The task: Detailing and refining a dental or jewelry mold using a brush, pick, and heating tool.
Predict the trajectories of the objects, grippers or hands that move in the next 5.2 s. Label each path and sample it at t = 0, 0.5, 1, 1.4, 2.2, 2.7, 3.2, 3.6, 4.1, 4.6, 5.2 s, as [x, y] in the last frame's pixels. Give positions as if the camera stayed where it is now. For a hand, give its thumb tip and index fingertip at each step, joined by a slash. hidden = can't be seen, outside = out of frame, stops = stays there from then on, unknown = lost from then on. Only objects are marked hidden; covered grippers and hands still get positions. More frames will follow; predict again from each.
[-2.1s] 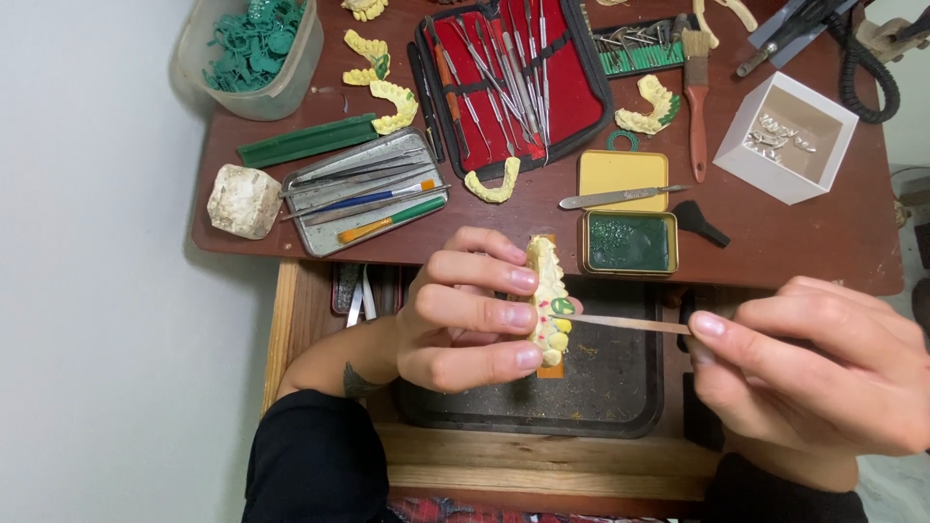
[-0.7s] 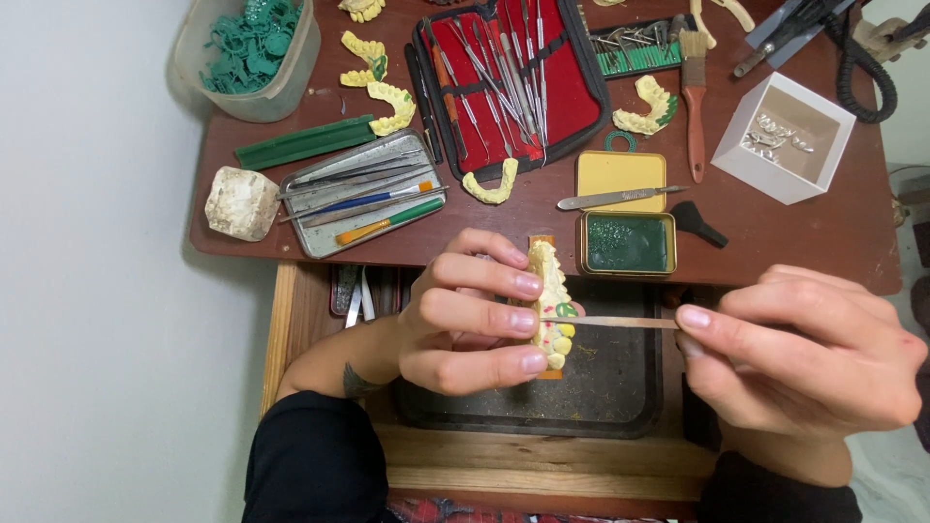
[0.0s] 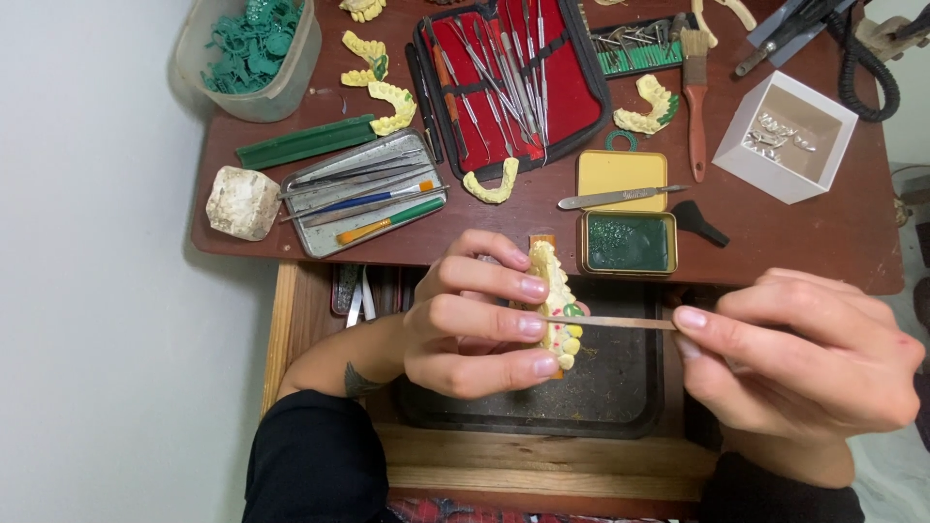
pale yellow plaster dental model: [554, 304] [551, 310] [547, 308] [550, 307] [548, 319] [555, 323] [558, 315] [560, 318] [586, 322] [584, 323] [575, 291]
thin metal needle file: [625, 323] [622, 301] [610, 324] [604, 322] [635, 303] [621, 337] [600, 333] [623, 326] [593, 345] [590, 344] [658, 304]
small green wax tooth cap: [573, 309] [567, 317] [562, 312] [566, 312] [564, 322] [572, 324] [574, 319] [574, 333] [582, 354] [577, 314] [572, 277]
left hand: [563, 351]/[550, 364] [555, 355]/[540, 369] [556, 350]/[532, 370] [555, 351]/[538, 364] [549, 365]/[539, 375] [553, 366]/[546, 375] [553, 359]/[543, 367] [549, 362]/[533, 374] [545, 357]/[532, 362] [548, 339]/[532, 326] [560, 285]/[574, 197]
right hand: [680, 316]/[687, 312] [678, 312]/[687, 299] [661, 319]/[672, 316] [656, 311]/[666, 311] [678, 318]/[697, 302] [666, 338]/[680, 329] [648, 334]/[662, 335] [659, 337]/[675, 319] [644, 351]/[653, 338] [635, 349]/[645, 335] [696, 319]/[711, 302]

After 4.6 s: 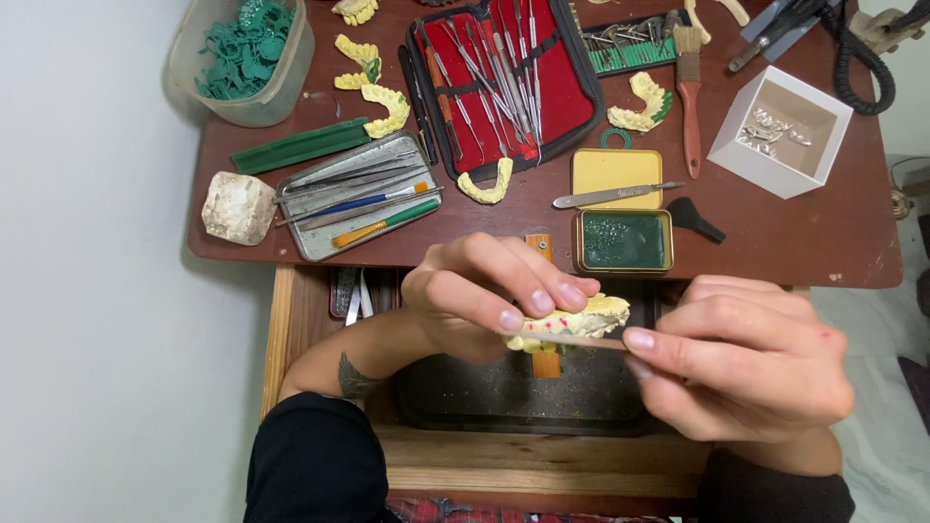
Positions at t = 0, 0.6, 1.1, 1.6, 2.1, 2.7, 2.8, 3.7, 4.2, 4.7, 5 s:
pale yellow plaster dental model: [573, 321] [566, 289] [570, 288] [575, 303] stops
thin metal needle file: [581, 341] [649, 300] [600, 280] [594, 296] [593, 302] [579, 296] [586, 296] [619, 299] [613, 306] [611, 298] [613, 315]
small green wax tooth cap: [567, 312] [563, 275] [573, 268] [581, 287] [576, 291] [574, 302] [576, 301] [589, 288] [590, 292] [592, 304] [590, 303]
left hand: [537, 338]/[521, 325] [551, 283]/[564, 194] [558, 273]/[592, 222] [568, 284]/[607, 241] [563, 285]/[607, 247] [561, 291]/[604, 249] [557, 293]/[600, 246] [567, 292]/[596, 244] [570, 292]/[596, 244] [573, 303]/[596, 254] [572, 299]/[590, 255]
right hand: [626, 345]/[636, 332] [687, 314]/[702, 298] [651, 282]/[650, 277] [652, 289]/[645, 291] [649, 293]/[642, 296] [636, 295]/[634, 295] [648, 297]/[651, 292] [683, 286]/[670, 297] [677, 290]/[668, 304] [677, 294]/[670, 302] [673, 305]/[670, 309]

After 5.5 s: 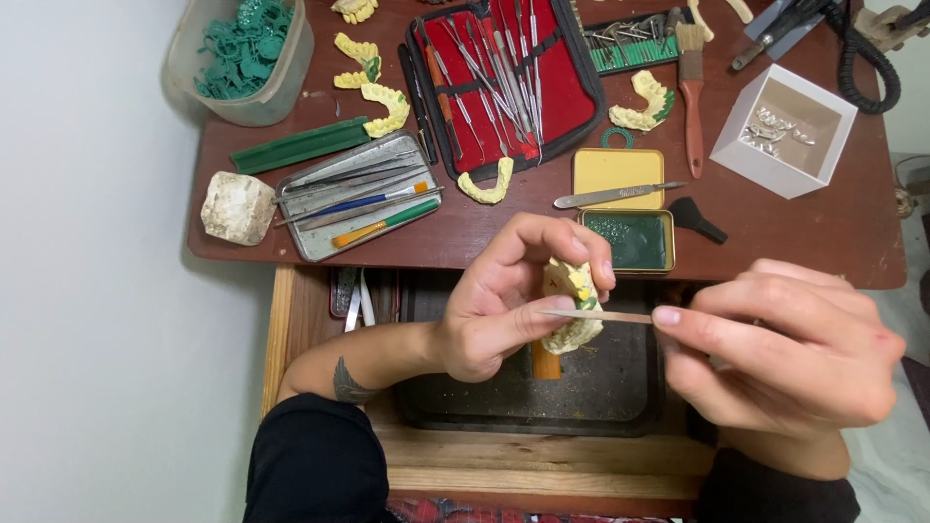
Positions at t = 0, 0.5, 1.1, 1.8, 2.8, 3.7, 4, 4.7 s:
thin metal needle file: [612, 315] [604, 303] [652, 302] [620, 320] [619, 312] [648, 299] [611, 311] [587, 304]
left hand: [564, 304]/[577, 266] [566, 302]/[581, 255] [562, 305]/[584, 252] [568, 307]/[594, 260] [563, 305]/[583, 257] [568, 301]/[597, 252] stops
right hand: [667, 303]/[665, 309] [669, 303]/[674, 305] [710, 314]/[720, 296] [687, 308]/[679, 311] [671, 307]/[672, 310] [702, 306]/[708, 293] [662, 301]/[661, 310] [655, 300]/[648, 301]

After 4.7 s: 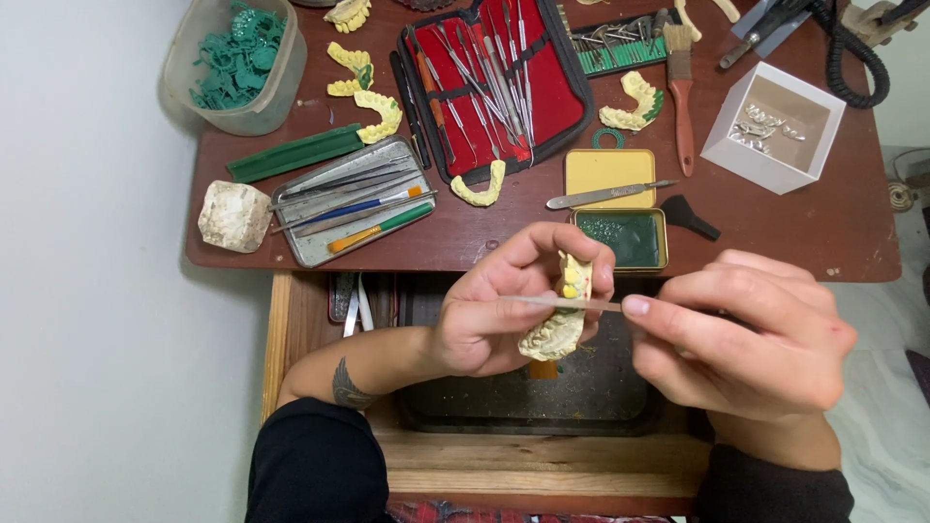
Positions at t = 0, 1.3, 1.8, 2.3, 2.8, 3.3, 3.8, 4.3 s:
pale yellow plaster dental model: [564, 311] [584, 232] [591, 252] [523, 238] [458, 226] stops
thin metal needle file: [577, 304] [682, 233] [661, 211] [504, 179] [495, 179] [608, 305] [593, 313] [590, 312]
small green wax tooth cap: [567, 305] [585, 222] [567, 248] [545, 281] [542, 306] [554, 305] [565, 308] [575, 307]
left hand: [550, 304]/[589, 253] [584, 252]/[579, 195] [561, 243]/[578, 233] [555, 305]/[531, 283] [559, 337]/[525, 307] [562, 332]/[525, 297] [579, 341]/[512, 294] [584, 344]/[524, 288]
right hand: [643, 299]/[636, 300] [581, 249]/[660, 266] [597, 250]/[619, 225] [516, 270]/[555, 239] [518, 255]/[552, 237] [662, 298]/[677, 295] [664, 293]/[648, 303] [671, 296]/[654, 297]

